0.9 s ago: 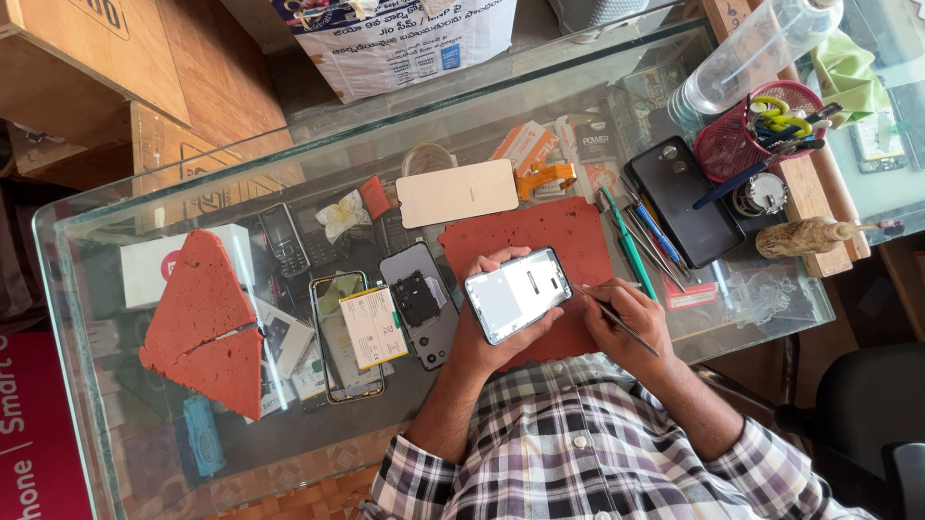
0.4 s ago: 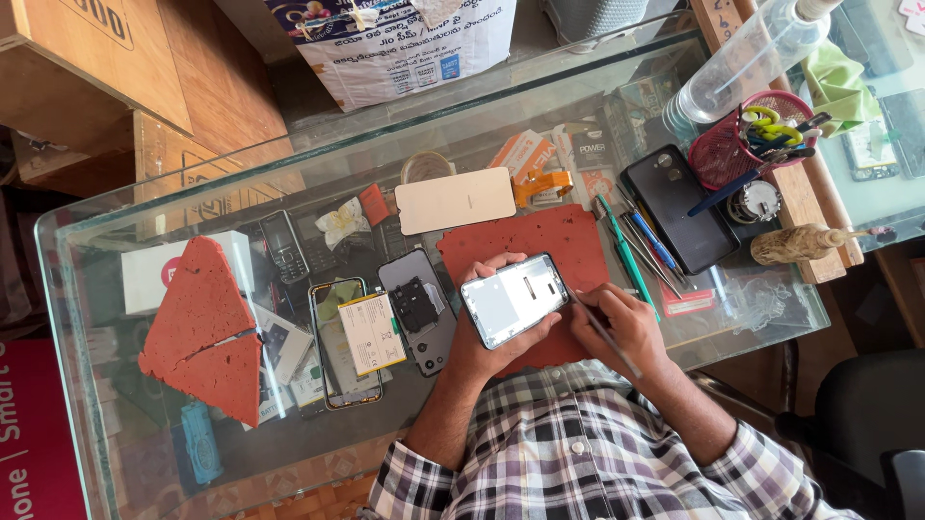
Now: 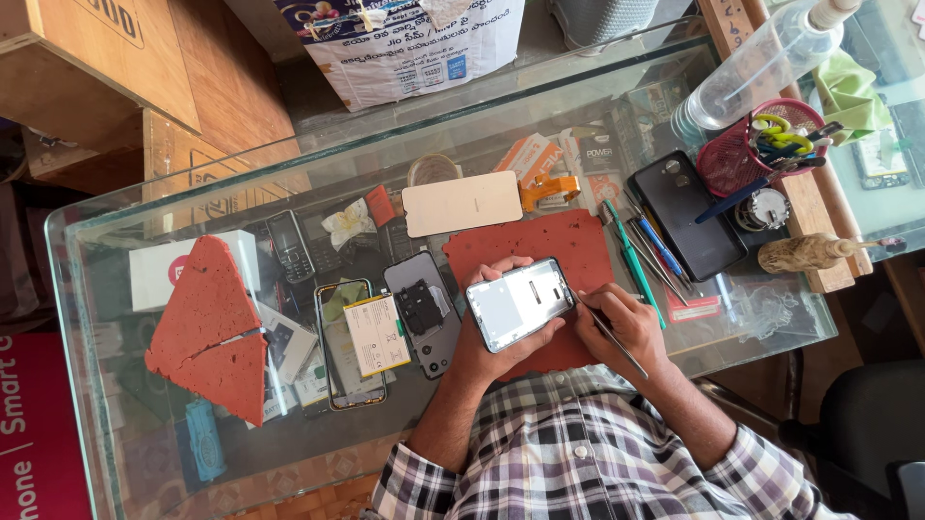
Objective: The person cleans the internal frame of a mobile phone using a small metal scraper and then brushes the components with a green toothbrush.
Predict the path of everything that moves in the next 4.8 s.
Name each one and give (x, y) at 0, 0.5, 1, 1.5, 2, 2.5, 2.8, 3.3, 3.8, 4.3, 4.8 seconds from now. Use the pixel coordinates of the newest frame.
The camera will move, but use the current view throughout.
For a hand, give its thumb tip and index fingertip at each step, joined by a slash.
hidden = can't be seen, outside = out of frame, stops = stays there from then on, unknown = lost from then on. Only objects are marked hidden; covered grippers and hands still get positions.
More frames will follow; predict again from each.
right hand: (581, 308)/(587, 303) (579, 308)/(583, 300) (575, 310)/(577, 299) (572, 308)/(574, 297) (571, 303)/(571, 289) (572, 303)/(578, 300) (572, 301)/(578, 298) (573, 300)/(580, 295) (574, 298)/(582, 293) (574, 299)/(580, 296) (578, 301)/(586, 303)

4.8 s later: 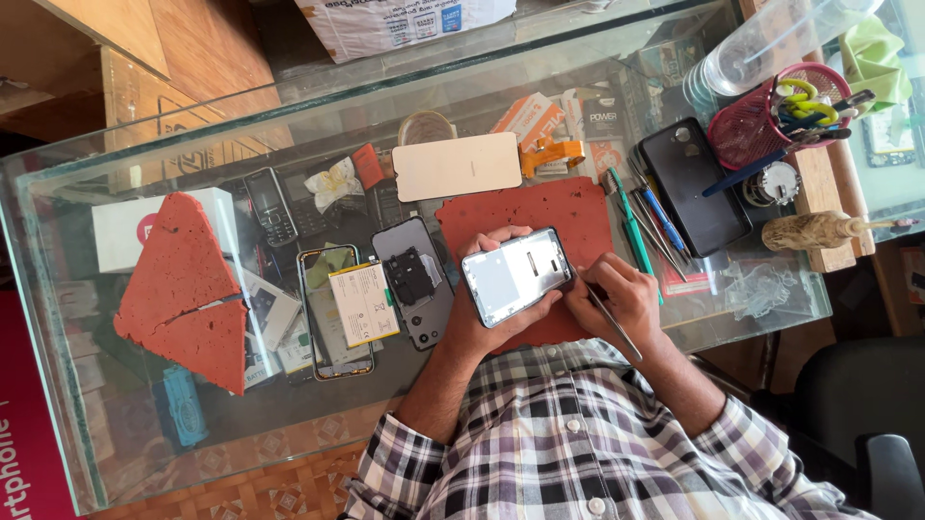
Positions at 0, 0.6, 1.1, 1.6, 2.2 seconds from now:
thin metal scraper: (608, 316) (607, 315) (606, 315) (614, 318) (604, 280)
right hand: (577, 276)/(586, 279) (579, 279)/(587, 282) (577, 277)/(587, 283) (580, 282)/(589, 281) (568, 249)/(572, 242)

